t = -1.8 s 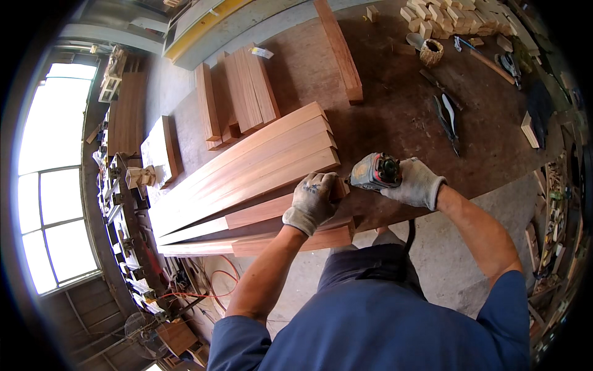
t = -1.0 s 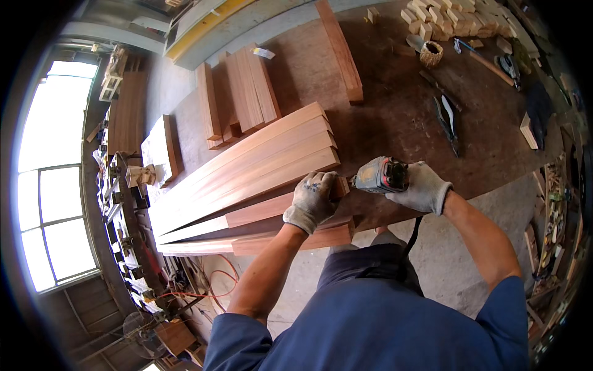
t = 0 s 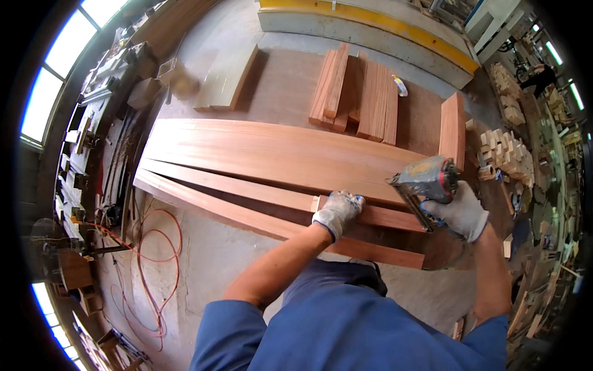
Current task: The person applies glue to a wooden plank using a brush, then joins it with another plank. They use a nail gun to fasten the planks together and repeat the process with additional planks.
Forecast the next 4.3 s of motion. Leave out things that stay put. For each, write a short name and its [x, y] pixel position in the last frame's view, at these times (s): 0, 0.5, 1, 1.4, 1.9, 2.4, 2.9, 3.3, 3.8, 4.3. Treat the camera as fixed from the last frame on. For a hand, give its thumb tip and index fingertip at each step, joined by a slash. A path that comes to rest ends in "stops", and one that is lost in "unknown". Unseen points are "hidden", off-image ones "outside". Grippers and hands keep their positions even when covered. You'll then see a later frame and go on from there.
gray and red nail gun: [426, 182] [385, 161] [339, 157] [320, 164] [316, 172] [312, 174] [312, 173] [307, 184] [306, 186] [353, 149]
left hand: [351, 209]/[355, 203] [361, 206]/[362, 202] [368, 211]/[367, 208] [371, 211]/[371, 206] [373, 209]/[373, 202] [379, 204]/[375, 202] [373, 212]/[372, 205] [374, 208]/[372, 203] [374, 206]/[372, 203] [359, 205]/[360, 203]
right hand: [426, 207]/[423, 190] [386, 187]/[382, 174] [334, 179]/[339, 171] [316, 181]/[326, 174] [317, 184]/[331, 173] [314, 185]/[332, 173] [315, 184]/[328, 173] [308, 195]/[325, 175] [308, 197]/[325, 175] [356, 177]/[365, 165]

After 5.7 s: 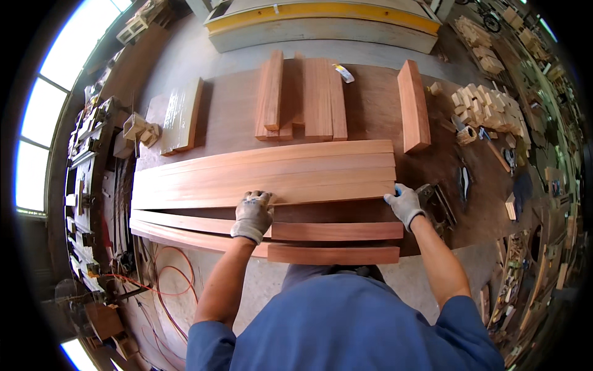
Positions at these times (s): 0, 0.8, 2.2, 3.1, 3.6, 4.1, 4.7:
long reddish wooden plank: [257, 197] [255, 209] [242, 219] [260, 203] [269, 206] stops
short reddish wooden plank: [193, 113] [193, 113] [215, 94] [257, 94] [440, 150] [345, 197] [339, 204]
left hand: [274, 207]/[273, 194] [273, 212]/[277, 205] [241, 112]/[219, 121] [269, 165]/[270, 147] [408, 251]/[399, 220] [358, 206]/[366, 178] [337, 210]/[343, 194]
right hand: [389, 196]/[392, 189] [393, 214]/[398, 199] [394, 223]/[413, 200] [373, 209]/[393, 193] [418, 223]/[418, 207] [387, 209]/[392, 190] [393, 206]/[388, 194]

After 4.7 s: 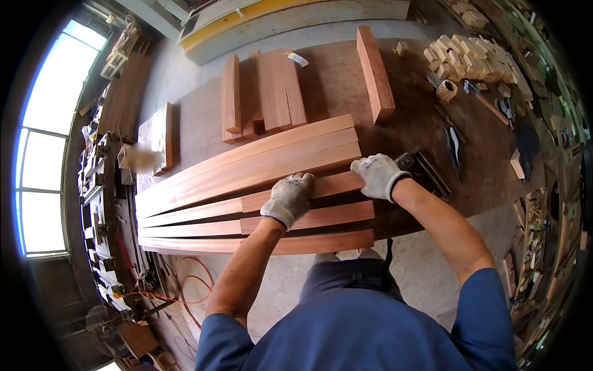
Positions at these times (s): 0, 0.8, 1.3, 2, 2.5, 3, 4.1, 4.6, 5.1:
gray and red nail gun: [419, 172] [419, 172] [408, 171] [421, 161] [403, 168] [397, 170] [400, 173] [401, 176] [413, 152]
short reddish wooden plank: [303, 192] [323, 188] [340, 183] [345, 179] [344, 177] [342, 176] [341, 177] [345, 177] [305, 187]
left hand: [306, 198]/[310, 181] [306, 202]/[305, 178] [365, 193]/[361, 164] [363, 192]/[357, 169] [366, 193]/[358, 170] [366, 193]/[359, 170] [362, 189]/[358, 170] [368, 193]/[361, 169] [369, 186]/[360, 175]
right hand: [367, 184]/[360, 172] [366, 174]/[361, 163] [402, 200]/[412, 173] [423, 185]/[423, 169] [407, 186]/[405, 179] [400, 188]/[398, 181] [403, 191]/[399, 183] [403, 195]/[399, 185] [418, 173]/[411, 151]

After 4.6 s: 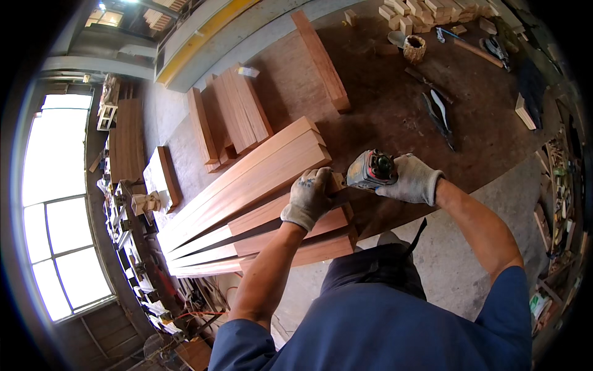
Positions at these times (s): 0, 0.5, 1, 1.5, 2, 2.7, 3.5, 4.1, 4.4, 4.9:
gray and red nail gun: [372, 171] [359, 153] [236, 176] [200, 199] [199, 214] [209, 214] [211, 215] [210, 219] [215, 221] [214, 228]
short reddish wooden plank: [283, 205] [280, 204] [293, 198] [302, 188] [286, 198] [296, 192] [295, 192] [295, 193] stops
left hand: [346, 193]/[331, 171] [346, 184]/[334, 175] [277, 200]/[280, 195] [291, 188]/[297, 185] [263, 181]/[264, 164] [284, 193]/[287, 184] [287, 195]/[290, 188] [284, 191]/[288, 186] [284, 196]/[287, 191] [283, 198]/[287, 193]
right hand: [381, 190]/[376, 178] [372, 176]/[361, 149] [249, 199]/[247, 176] [208, 213]/[213, 202] [204, 224]/[210, 208] [214, 219]/[218, 206] [216, 217]/[217, 204] [212, 222]/[215, 204] [217, 224]/[217, 202] [215, 231]/[214, 208]

